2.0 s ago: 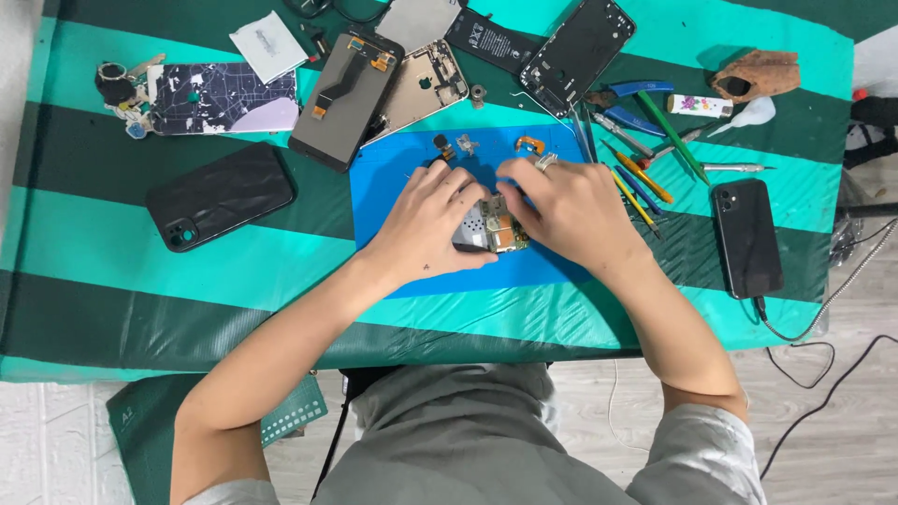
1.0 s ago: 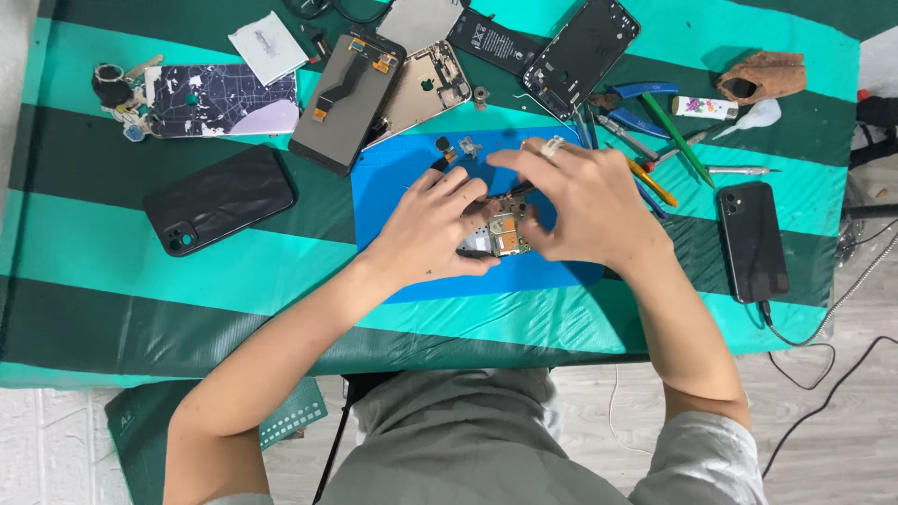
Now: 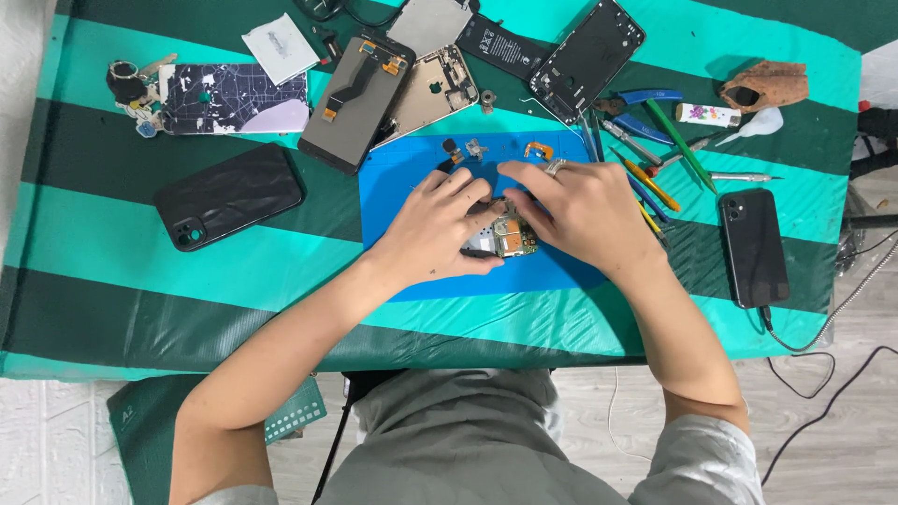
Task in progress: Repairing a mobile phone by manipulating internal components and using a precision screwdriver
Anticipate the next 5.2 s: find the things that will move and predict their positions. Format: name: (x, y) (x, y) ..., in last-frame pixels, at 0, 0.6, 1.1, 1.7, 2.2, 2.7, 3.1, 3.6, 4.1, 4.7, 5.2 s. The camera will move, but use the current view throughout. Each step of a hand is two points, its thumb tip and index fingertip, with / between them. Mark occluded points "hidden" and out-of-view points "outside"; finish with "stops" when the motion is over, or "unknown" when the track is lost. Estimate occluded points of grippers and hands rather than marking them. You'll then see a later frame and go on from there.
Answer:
black precision screwdriver: (519, 195) (552, 179) (576, 167) (584, 179) (547, 193) (544, 201) (542, 200) (544, 199) (539, 205) stops
left hand: (503, 257)/(492, 216) (503, 257)/(495, 209) (496, 255)/(496, 206) (490, 279)/(507, 214) (504, 277)/(506, 216) (504, 276)/(503, 216) (503, 276)/(501, 218) (504, 278)/(500, 218) (504, 278)/(497, 217) (505, 271)/(495, 215) (503, 269)/(498, 213)
right hand: (518, 190)/(505, 170) (539, 183)/(518, 147) (569, 168)/(569, 127) (566, 177)/(580, 156) (531, 194)/(541, 164) (527, 200)/(536, 175) (527, 201)/(536, 175) (531, 199)/(540, 175) (521, 202)/(540, 203) (519, 206)/(504, 175) (532, 205)/(495, 164)

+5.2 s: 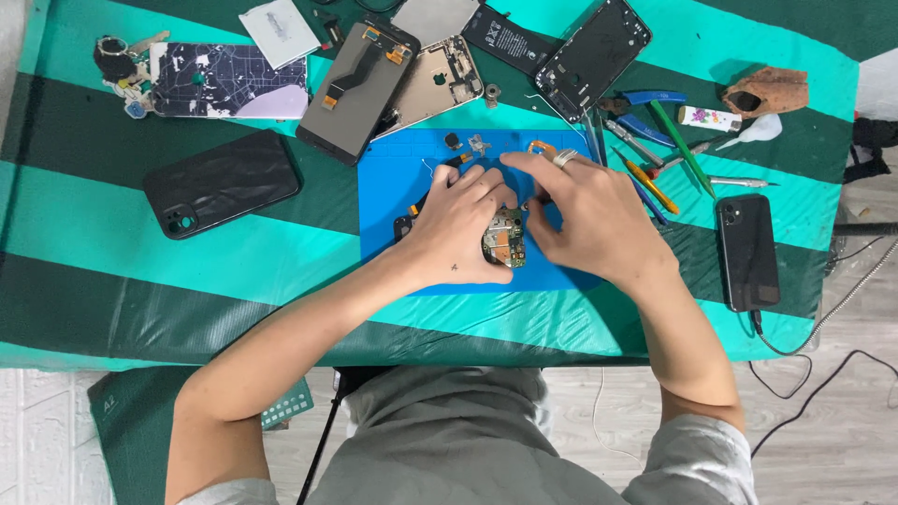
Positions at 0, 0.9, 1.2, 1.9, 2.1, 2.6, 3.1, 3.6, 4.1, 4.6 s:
black precision screwdriver: (540, 199) (545, 200) (546, 203) (544, 201) (539, 205) (535, 207) (530, 209) stops
left hand: (505, 266)/(501, 210) (503, 270)/(500, 216) (506, 269)/(498, 226) stops
right hand: (537, 203)/(502, 160) (530, 188)/(509, 163) (529, 187)/(505, 164) (529, 193)/(499, 154) (535, 203)/(492, 171) (519, 214)/(487, 197) (523, 209)/(486, 190) (524, 219)/(485, 179) (528, 206)/(486, 173) (516, 227)/(489, 182)

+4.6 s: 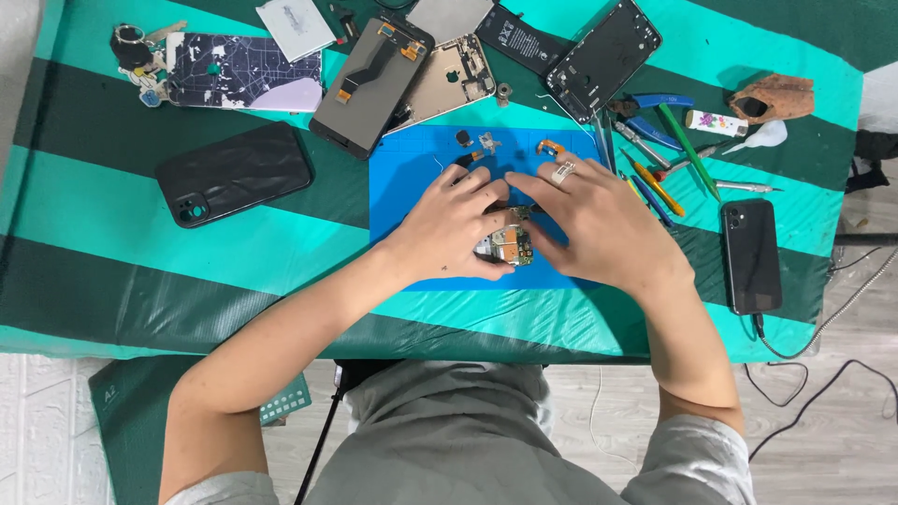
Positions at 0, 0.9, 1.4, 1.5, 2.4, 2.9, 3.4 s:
opened phone with exposed circuit board: (494, 244) (494, 244) (495, 242) (496, 242) (507, 238) (507, 230) (505, 227)
black precision screwdriver: (535, 209) (531, 210) (538, 209) (542, 206) (606, 197) (612, 192) (572, 215)
left hand: (518, 267)/(503, 224) (515, 266)/(503, 223) (515, 266)/(503, 220) (514, 260)/(502, 211) (522, 262)/(523, 209) (520, 255)/(528, 198) (522, 258)/(542, 164)
right hand: (524, 224)/(499, 179) (522, 215)/(508, 179) (544, 215)/(501, 180) (533, 212)/(509, 171) (611, 197)/(591, 152) (610, 194)/(596, 151) (572, 223)/(562, 196)

